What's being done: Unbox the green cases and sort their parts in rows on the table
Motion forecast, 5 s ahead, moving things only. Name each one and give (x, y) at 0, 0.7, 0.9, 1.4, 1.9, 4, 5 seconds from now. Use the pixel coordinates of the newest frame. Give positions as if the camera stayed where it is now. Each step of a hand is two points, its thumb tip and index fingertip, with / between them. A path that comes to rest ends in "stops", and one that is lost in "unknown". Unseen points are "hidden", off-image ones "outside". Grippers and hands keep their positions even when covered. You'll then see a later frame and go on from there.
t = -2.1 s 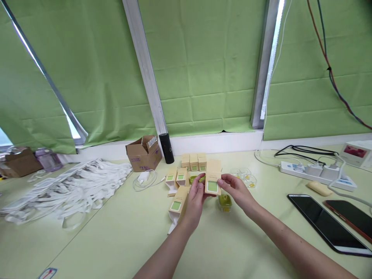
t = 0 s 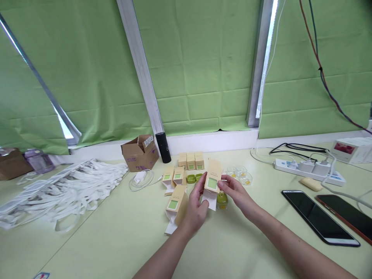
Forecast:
yellow carton with green label: (213, 178) (215, 177) (216, 176) (215, 177) (216, 178) (205, 178) (158, 205)
left hand: (210, 201)/(207, 174) (213, 192)/(208, 179) (208, 190)/(209, 178) (214, 192)/(207, 177) (210, 189)/(206, 176) (193, 183)/(197, 182) (157, 206)/(152, 220)

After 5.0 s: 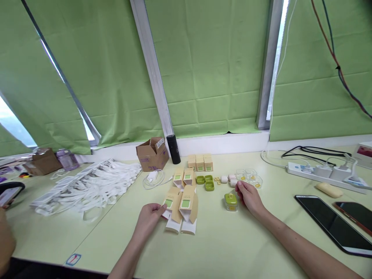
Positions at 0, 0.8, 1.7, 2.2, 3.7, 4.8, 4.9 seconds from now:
green case lid with yellow loop: (230, 198) (230, 198) (230, 198) (230, 197) (229, 184) (218, 189) (220, 189)
clear plastic case base: (231, 206) (231, 206) (231, 206) (231, 205) (234, 188) hidden hidden
left hand: (170, 203)/(165, 216) (197, 215)/(201, 199) (211, 212)/(214, 193) (230, 207)/(229, 195) (224, 189)/(221, 181) (222, 196)/(216, 183) (221, 196)/(218, 183)
right hand: (236, 181)/(236, 192) (236, 181)/(236, 190) (236, 180)/(235, 189) (237, 180)/(238, 187) (237, 184)/(229, 185) (235, 191)/(233, 184) (233, 194)/(231, 187)

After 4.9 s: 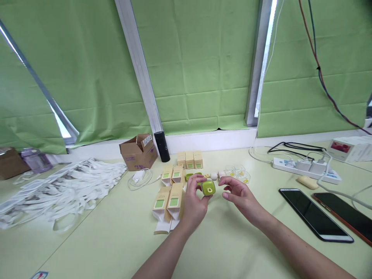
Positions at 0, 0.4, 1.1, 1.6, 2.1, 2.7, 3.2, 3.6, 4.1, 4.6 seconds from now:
green case lid with yellow loop: (209, 188) (213, 192) (216, 190) (212, 186) (215, 190) (215, 192) (210, 189) (198, 182) stops
clear plastic case base: hidden (207, 189) (212, 191) (213, 193) (217, 196) (220, 194) (218, 192) (220, 187) (225, 182) (239, 173)
white case insert: hidden hidden hidden hidden hidden hidden (215, 192) (204, 182) stops
left hand: (210, 195)/(207, 182) (209, 198)/(209, 182) (220, 197)/(215, 186) (217, 191)/(211, 182) (213, 186)/(213, 182) (210, 187)/(212, 190) (205, 182)/(205, 188) (195, 175)/(195, 181) stops
right hand: (222, 193)/(220, 186) (217, 195)/(218, 193) (220, 186)/(223, 190) (218, 190)/(217, 184) (215, 196)/(216, 188) (213, 200)/(213, 190) (215, 199)/(215, 191) (221, 195)/(221, 181) (225, 188)/(225, 175) (239, 175)/(237, 166)

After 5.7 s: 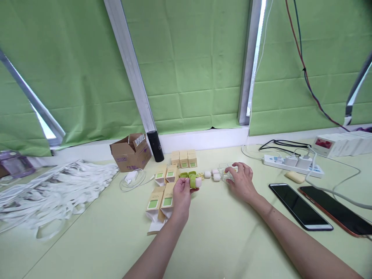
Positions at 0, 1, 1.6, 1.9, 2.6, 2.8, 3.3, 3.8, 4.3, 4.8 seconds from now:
green case lid with yellow loop: (193, 182) (198, 184) (198, 186) (195, 181) (213, 184) (215, 183) (219, 190) (211, 185) stops
white case insert: (198, 182) (203, 184) (205, 187) (208, 186) (219, 182) (221, 180) (213, 190) (209, 192) (208, 187) (210, 190)
left hand: (191, 175)/(191, 181) (201, 183)/(201, 181) (200, 181)/(199, 184) (189, 179)/(190, 181) (201, 192)/(204, 184) (196, 189)/(198, 179) (205, 192)/(206, 177) (206, 195)/(210, 187) (209, 192)/(211, 178) (209, 194)/(214, 183)
right hand: (231, 179)/(226, 172) (205, 197)/(210, 175) (205, 207)/(200, 192) (205, 212)/(200, 204) (215, 194)/(212, 177) (218, 193)/(215, 175) (217, 201)/(211, 185) (216, 195)/(212, 178) (213, 187)/(205, 177) (211, 187)/(204, 184)

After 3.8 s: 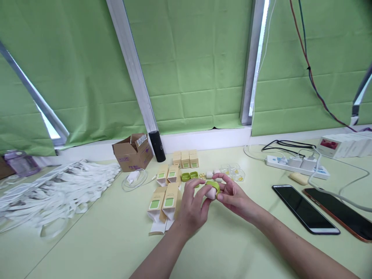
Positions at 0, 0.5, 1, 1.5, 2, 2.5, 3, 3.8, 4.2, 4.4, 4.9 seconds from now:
green case lid with yellow loop: (213, 186) (213, 186) (216, 187) (214, 187) (213, 187) (211, 188) (212, 188) (219, 177) (229, 170) stops
white case insert: (211, 193) (210, 188) (211, 190) (211, 191) (212, 193) (205, 187) (203, 184) (193, 177) (208, 180) (212, 178) hidden
left hand: (208, 196)/(212, 187) (211, 193)/(213, 179) (211, 194)/(216, 184) (212, 195)/(215, 187) (211, 196)/(216, 188) (207, 192)/(209, 183) (204, 186)/(203, 180) (191, 176)/(189, 171) (210, 183)/(210, 178) (212, 182)/(213, 181) (214, 181)/(215, 182)
right hand: (219, 196)/(214, 179) (215, 188)/(206, 178) (212, 188)/(205, 184) (213, 190)/(205, 186) (215, 193)/(206, 191) (214, 197)/(209, 180) (214, 193)/(211, 181) (219, 180)/(220, 175) (227, 172)/(230, 169) stops

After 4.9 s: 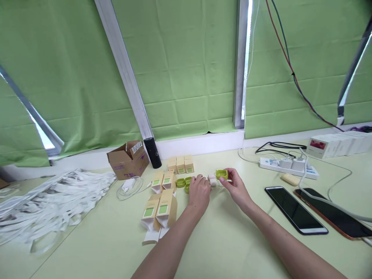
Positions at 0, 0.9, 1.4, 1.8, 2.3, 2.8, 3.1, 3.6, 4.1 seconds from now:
green case lid with yellow loop: (221, 174) (221, 175) (223, 173) (223, 174) (210, 188) (201, 192) (196, 188) (203, 191) (206, 192)
left hand: (209, 186)/(210, 187) (206, 184)/(208, 181) (214, 186)/(214, 177) (216, 183)/(215, 178) (204, 197)/(205, 181) (202, 200)/(199, 188) (197, 194)/(195, 186) (196, 190)/(210, 196) (201, 193)/(198, 186)
right hand: (219, 176)/(223, 173) (219, 176)/(223, 173) (221, 175)/(224, 172) (221, 175)/(224, 172) (211, 198)/(210, 181) (207, 208)/(201, 183) (202, 212)/(200, 179) (203, 202)/(203, 185) (204, 199)/(206, 187)

